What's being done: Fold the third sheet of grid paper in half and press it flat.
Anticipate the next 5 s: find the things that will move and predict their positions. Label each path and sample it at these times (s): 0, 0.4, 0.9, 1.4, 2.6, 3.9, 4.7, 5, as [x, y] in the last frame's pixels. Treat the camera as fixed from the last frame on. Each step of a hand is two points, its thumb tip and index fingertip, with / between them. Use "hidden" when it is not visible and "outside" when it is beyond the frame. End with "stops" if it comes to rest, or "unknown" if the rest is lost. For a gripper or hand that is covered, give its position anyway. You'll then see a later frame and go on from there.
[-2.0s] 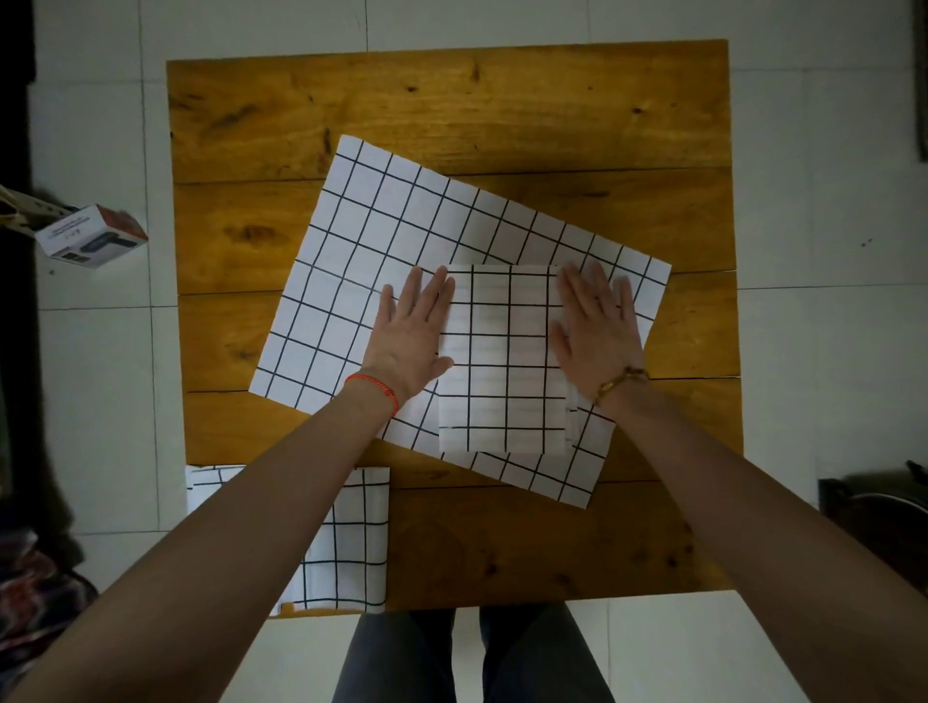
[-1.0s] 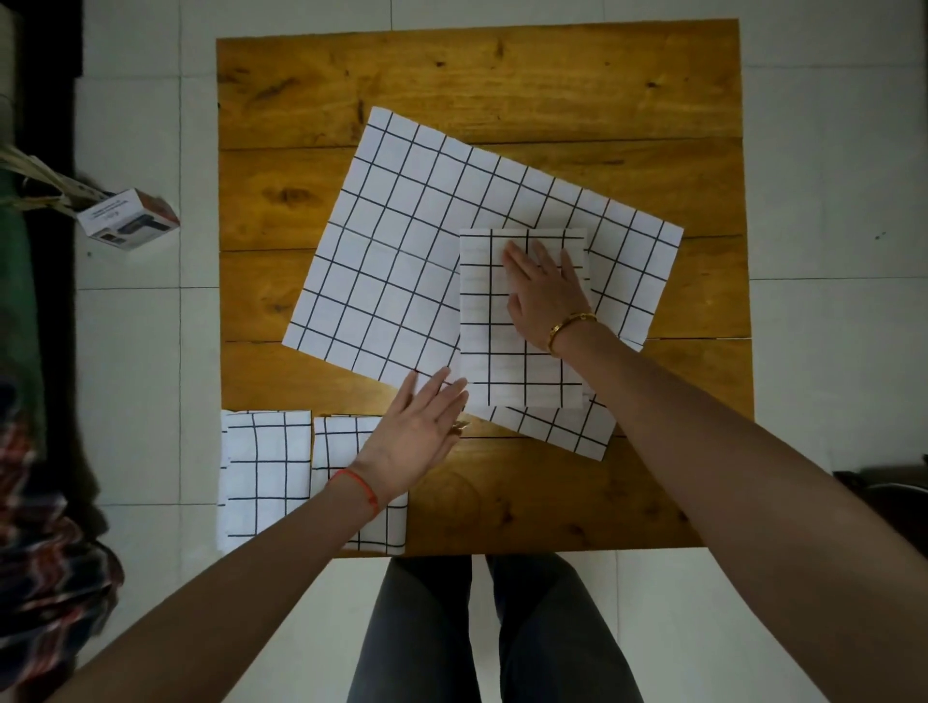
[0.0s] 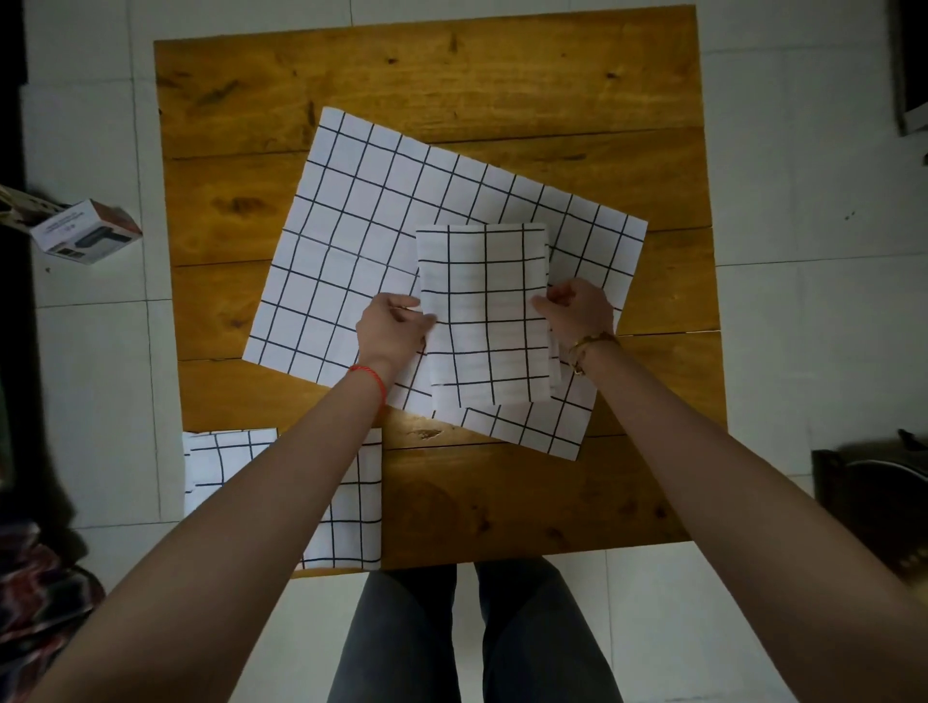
white grid-patterned sheet: [486, 315] [475, 312] [486, 353] [486, 347] [484, 349] [484, 349] [478, 349] [470, 390]
left hand: [431, 313]/[416, 302] [413, 317]/[406, 306] [404, 323]/[412, 316] [403, 313]/[416, 298] [425, 396]/[427, 352] [428, 387]/[409, 385] [432, 373]/[416, 371] [405, 381]/[399, 355]
right hand: [534, 296]/[547, 292] [518, 316]/[520, 306] [546, 307]/[536, 296] [560, 300]/[529, 297] [498, 372]/[494, 328] [500, 300]/[498, 286] [500, 315]/[507, 307] [504, 367]/[507, 356]

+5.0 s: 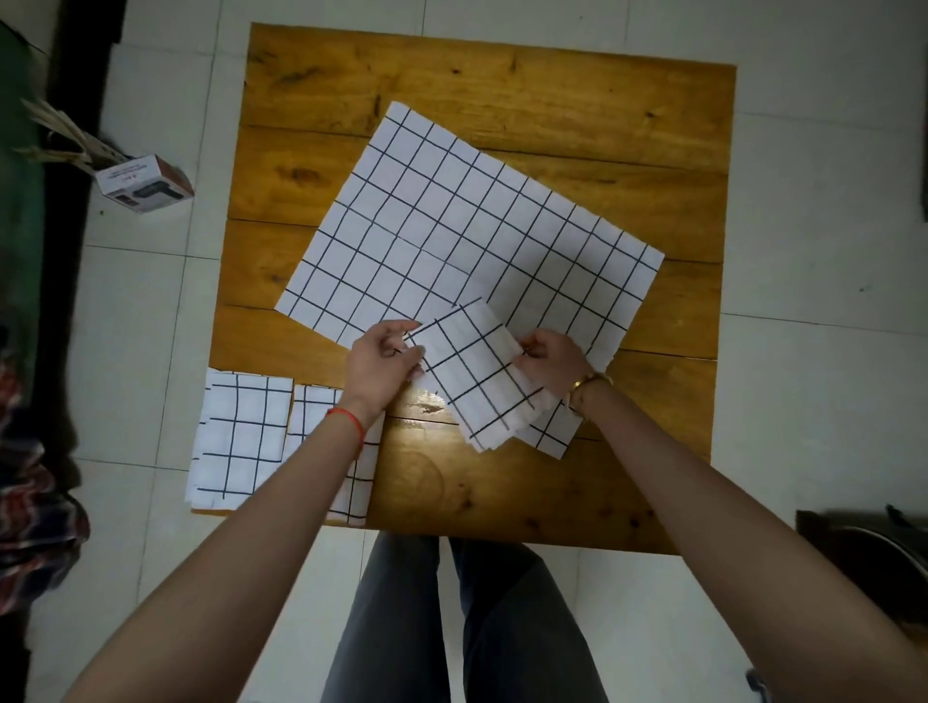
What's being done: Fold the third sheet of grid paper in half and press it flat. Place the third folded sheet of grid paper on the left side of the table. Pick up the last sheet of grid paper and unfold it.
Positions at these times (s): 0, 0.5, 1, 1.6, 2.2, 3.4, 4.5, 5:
white grid-patterned sheet: [476, 374] [434, 442] [424, 469] stops
white grid-patterned sheet: [471, 275] [471, 275] [471, 275] [471, 275] [483, 276] [541, 271] [647, 174] [595, 119]
left hand: [419, 354]/[418, 329] [393, 390]/[407, 371] [380, 418]/[396, 404] [313, 340]/[325, 323] [290, 324]/[311, 299] [436, 306]/[435, 292] outside outside
right hand: [511, 356]/[514, 348] [464, 453]/[472, 452] [449, 485]/[458, 484] [434, 402]/[444, 397] [385, 347]/[387, 326] [473, 308]/[475, 304] outside outside

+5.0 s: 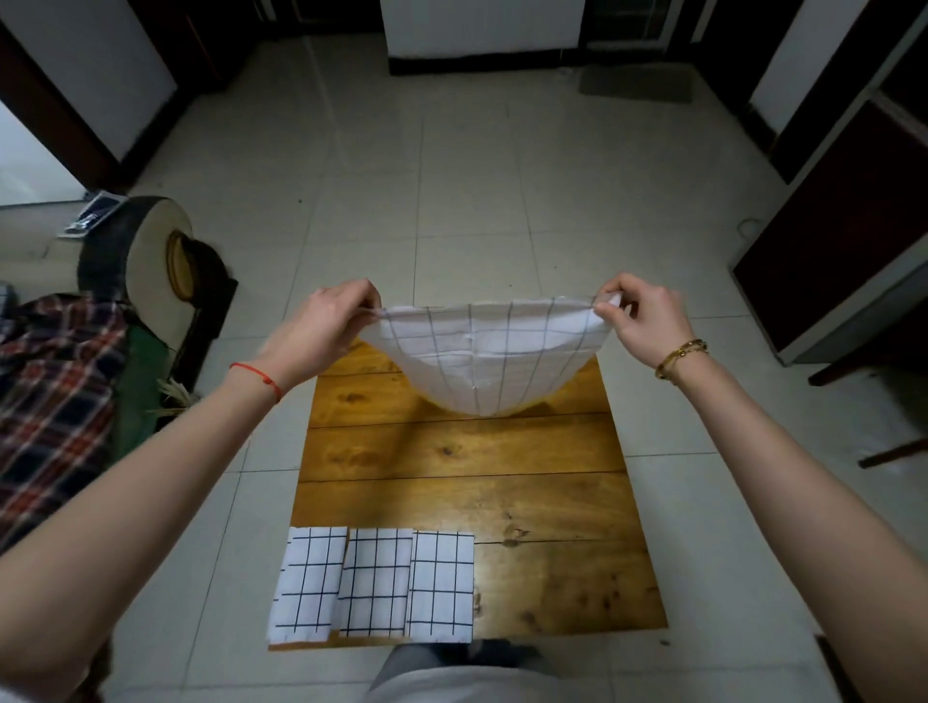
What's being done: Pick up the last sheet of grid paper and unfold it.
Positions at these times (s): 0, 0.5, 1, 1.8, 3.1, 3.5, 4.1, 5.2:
white grid-patterned sheet: [486, 358] [449, 375] [447, 400] [447, 410] [455, 447] [459, 436] [460, 440] [460, 444]
left hand: [373, 317]/[371, 312] [325, 339]/[326, 329] [325, 328]/[327, 325] [366, 331]/[369, 327] [380, 483]/[388, 478] [380, 437]/[389, 437] [399, 392]/[393, 405] [401, 421]/[383, 405]
right hand: [600, 305]/[600, 304] [596, 331]/[595, 336] [592, 322]/[592, 327] [545, 327]/[540, 330] [530, 466]/[518, 476] [540, 437]/[538, 447] [531, 387]/[529, 399] [525, 400]/[536, 394]

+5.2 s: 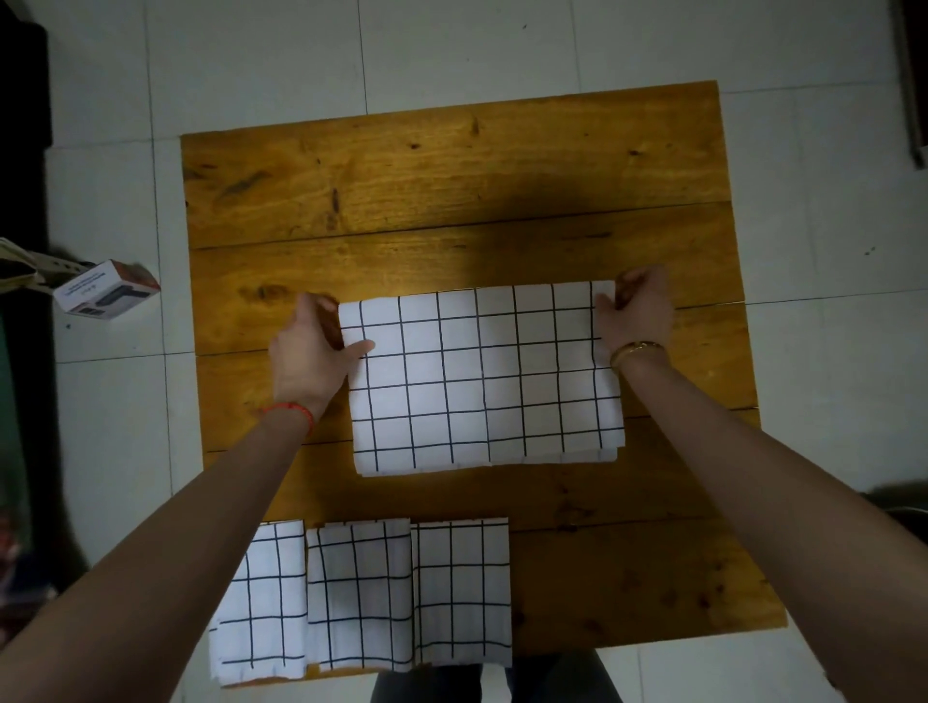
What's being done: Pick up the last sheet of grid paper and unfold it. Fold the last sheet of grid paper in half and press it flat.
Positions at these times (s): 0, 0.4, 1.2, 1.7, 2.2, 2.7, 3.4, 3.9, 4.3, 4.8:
white grid-patterned sheet: [483, 377] [482, 379] [482, 379] [482, 379] [483, 378] [482, 379] [485, 375] [511, 378] stops
left hand: [371, 341]/[332, 312] [394, 354]/[384, 302] [396, 362]/[378, 308] [387, 368]/[368, 319] [376, 406]/[347, 417] [376, 406]/[348, 411] [449, 408]/[442, 356] [551, 420]/[529, 360] [454, 396]/[452, 351] [453, 368]/[444, 300]
right hand: [601, 292]/[624, 279] [445, 335]/[443, 284] [506, 338]/[513, 294] [567, 330]/[583, 289] [496, 404]/[491, 352] [494, 410]/[487, 352] [452, 411]/[449, 349] [573, 342]/[569, 370] [566, 362]/[571, 361] [513, 341]/[508, 295]

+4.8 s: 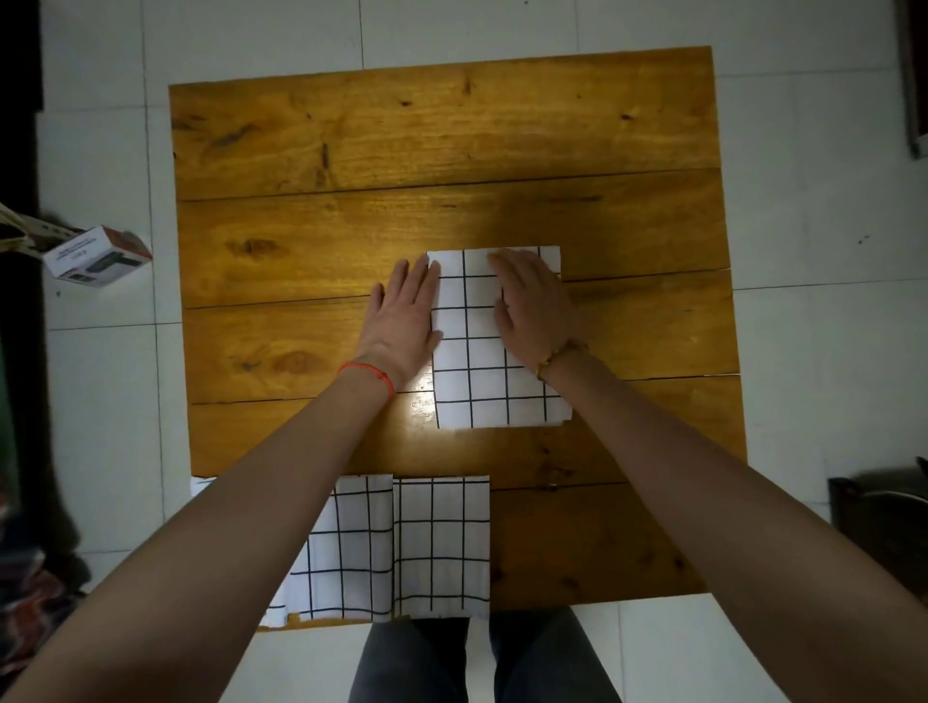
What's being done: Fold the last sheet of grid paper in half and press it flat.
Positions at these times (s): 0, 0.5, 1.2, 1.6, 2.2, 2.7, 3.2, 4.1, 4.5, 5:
white grid-patterned sheet: [497, 338] [497, 338] [497, 338] [497, 338] [497, 335] [488, 335] [472, 333] [484, 339] [487, 369] [488, 371]
left hand: [439, 327]/[431, 257] [443, 325]/[434, 257] [432, 365]/[433, 318] [424, 444]/[431, 405] [438, 350]/[426, 341] [425, 340]/[419, 331] [407, 338]/[403, 331] [402, 326]/[390, 332] [420, 351]/[407, 323] [428, 382]/[430, 319]
right hand: [499, 299]/[495, 254] [507, 297]/[506, 254] [501, 324]/[491, 283] [499, 323]/[490, 280] [547, 331]/[560, 328] [533, 329]/[550, 320] [524, 335]/[531, 331] [565, 287]/[560, 301] [548, 336]/[553, 328] [486, 361]/[479, 317]

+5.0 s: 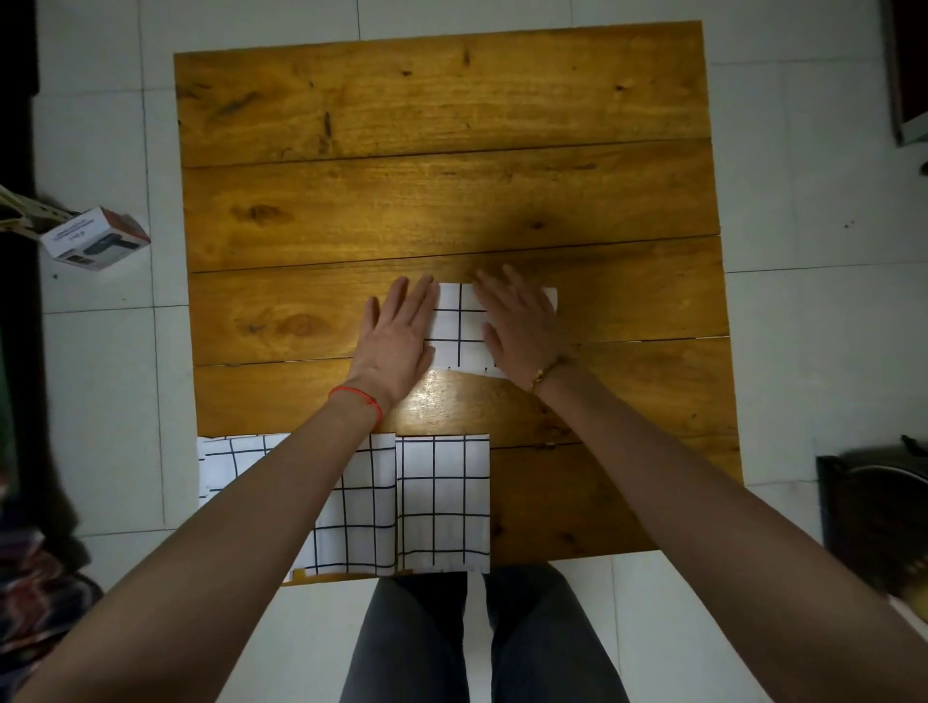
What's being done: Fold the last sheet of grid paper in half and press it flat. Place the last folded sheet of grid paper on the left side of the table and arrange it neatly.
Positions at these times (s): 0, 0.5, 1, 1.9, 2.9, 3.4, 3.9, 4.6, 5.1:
white grid-patterned sheet: [489, 329] [489, 329] [489, 329] [484, 330] [499, 345] [518, 466] [521, 520] [537, 517] [540, 511]
left hand: [430, 342]/[432, 280] [426, 348]/[427, 286] [418, 396]/[433, 355] [432, 356]/[396, 348] [466, 368]/[457, 355] [477, 477]/[468, 458] [501, 550]/[474, 498] [513, 547]/[486, 493] [517, 542]/[495, 496]
right hand: [487, 320]/[479, 278] [530, 330]/[537, 288] [472, 388]/[466, 350] [524, 287]/[525, 277] [543, 344]/[543, 328] [558, 462]/[560, 459] [561, 522]/[566, 509] [589, 513]/[586, 495] [591, 509]/[582, 484]

